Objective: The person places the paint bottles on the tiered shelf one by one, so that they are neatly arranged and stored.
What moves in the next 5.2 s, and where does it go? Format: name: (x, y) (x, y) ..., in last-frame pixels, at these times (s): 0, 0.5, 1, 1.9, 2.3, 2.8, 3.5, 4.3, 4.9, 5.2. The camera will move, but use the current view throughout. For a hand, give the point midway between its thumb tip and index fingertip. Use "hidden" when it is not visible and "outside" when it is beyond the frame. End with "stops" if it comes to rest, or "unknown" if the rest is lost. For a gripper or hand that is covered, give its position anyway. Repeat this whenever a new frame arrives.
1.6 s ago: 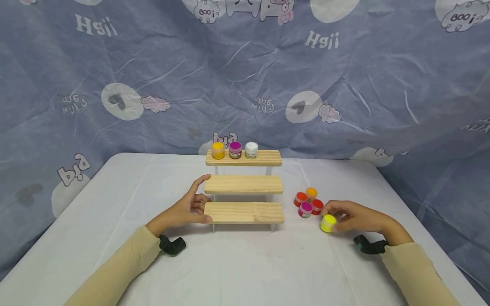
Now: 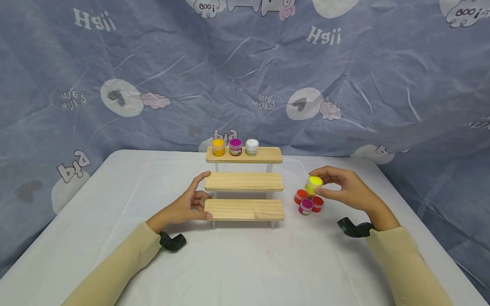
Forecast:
neon yellow paint jar: (314, 184) (300, 179) (291, 169) (276, 152) (272, 148) stops
right hand: (317, 185) (305, 179) (297, 169) (282, 150) (278, 148) (275, 146) (283, 151) (314, 171) (327, 192) (325, 200)

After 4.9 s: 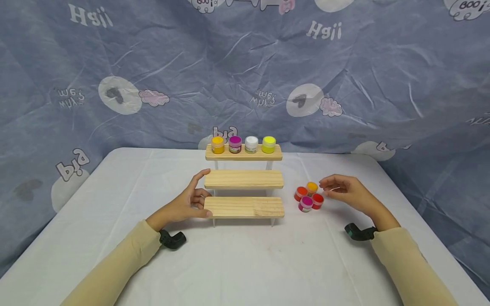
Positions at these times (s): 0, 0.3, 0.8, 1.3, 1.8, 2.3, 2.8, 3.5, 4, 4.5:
red paint jar: (317, 201) (317, 201) (317, 201) (318, 202) (321, 201) (316, 197) (304, 190) (273, 184) (256, 180) (239, 177)
right hand: (327, 189) (325, 197) (321, 200) (322, 201) (325, 201) (320, 198) (308, 191) (278, 183) (261, 179) (243, 176)

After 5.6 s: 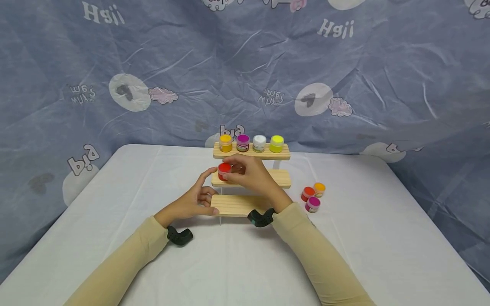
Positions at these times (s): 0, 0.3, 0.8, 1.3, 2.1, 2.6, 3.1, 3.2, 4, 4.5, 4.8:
right hand: (229, 169) (229, 169) (240, 169) (258, 172) (294, 176) (317, 178) (323, 182) (323, 184) (323, 190) (328, 185) (327, 182)

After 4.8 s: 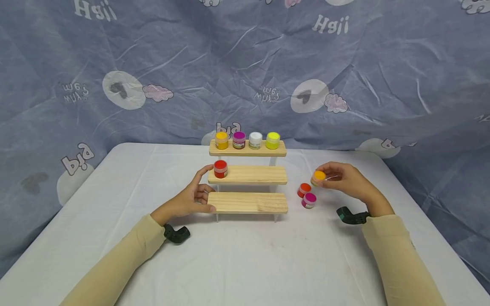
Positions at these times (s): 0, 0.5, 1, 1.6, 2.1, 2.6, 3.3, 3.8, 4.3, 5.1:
orange paint jar: (318, 178) (309, 179) (297, 177) (278, 174) (262, 171) (249, 170) (239, 168) stops
right hand: (323, 178) (314, 178) (302, 177) (283, 173) (266, 171) (253, 169) (243, 166) (245, 167) (258, 166) (290, 172)

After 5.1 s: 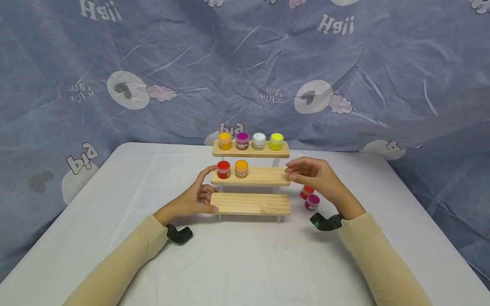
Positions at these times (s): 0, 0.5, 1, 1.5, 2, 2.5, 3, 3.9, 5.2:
magenta paint jar: (312, 202) (312, 202) (312, 202) (313, 202) (314, 206) (315, 206) (310, 197) (287, 178) (260, 169)
right hand: (294, 173) (313, 183) (322, 195) (318, 202) (318, 207) (319, 207) (312, 198) (292, 179) (265, 168)

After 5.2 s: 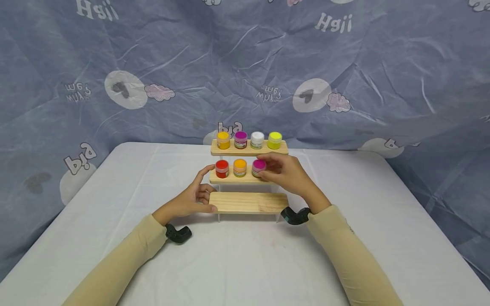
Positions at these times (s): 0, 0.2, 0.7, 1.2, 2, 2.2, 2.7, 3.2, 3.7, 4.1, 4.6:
orange-red paint jar: (306, 191) (306, 191) (306, 191) (306, 191) (306, 191) (306, 191) (306, 191) (306, 190) (307, 189) (308, 182) (302, 177)
right hand: (263, 167) (263, 166) (267, 166) (285, 167) (310, 172) (313, 175) (315, 184) (313, 191) (314, 188) (314, 182) (307, 178)

